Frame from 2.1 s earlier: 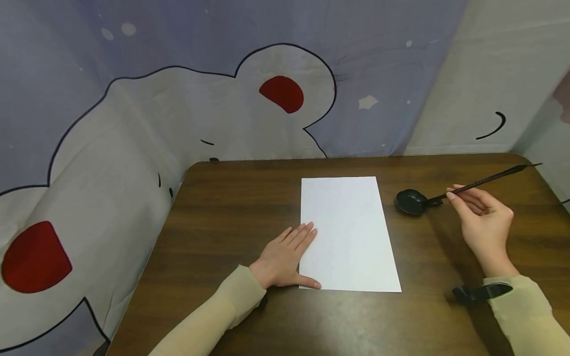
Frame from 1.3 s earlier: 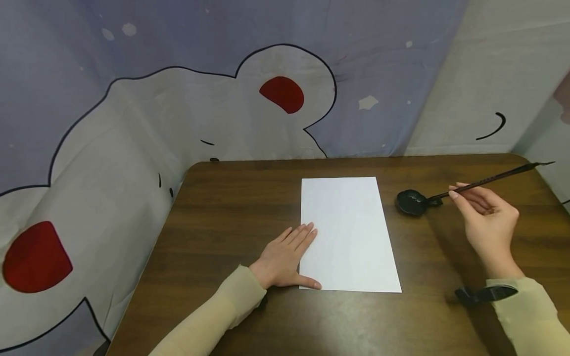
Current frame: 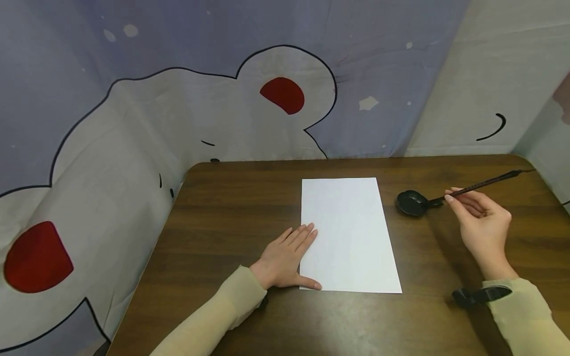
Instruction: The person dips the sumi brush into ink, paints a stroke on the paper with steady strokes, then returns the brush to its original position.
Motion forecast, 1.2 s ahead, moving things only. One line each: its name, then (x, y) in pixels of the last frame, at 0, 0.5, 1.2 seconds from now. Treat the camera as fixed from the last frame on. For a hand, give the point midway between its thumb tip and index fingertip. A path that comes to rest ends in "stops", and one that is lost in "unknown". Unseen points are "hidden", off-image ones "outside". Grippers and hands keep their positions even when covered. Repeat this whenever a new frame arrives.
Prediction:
dark sumi brush: (472, 187) (487, 183) (497, 180)
right hand: (444, 194) (455, 189) (463, 185)

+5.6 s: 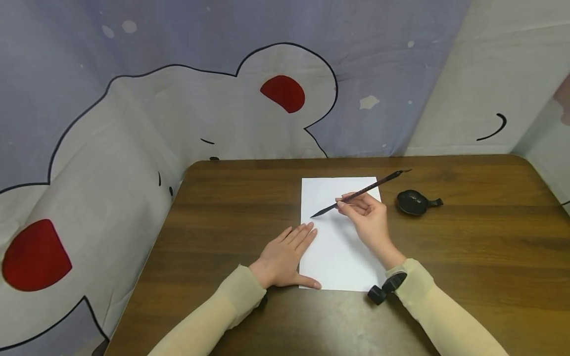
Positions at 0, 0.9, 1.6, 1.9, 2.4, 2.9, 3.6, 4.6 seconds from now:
dark sumi brush: (357, 194) (355, 195) (355, 194) (356, 194) (360, 194) (362, 193) (368, 192) (383, 193)
right hand: (337, 201) (337, 202) (337, 202) (338, 202) (342, 202) (343, 202) (348, 202) (362, 202)

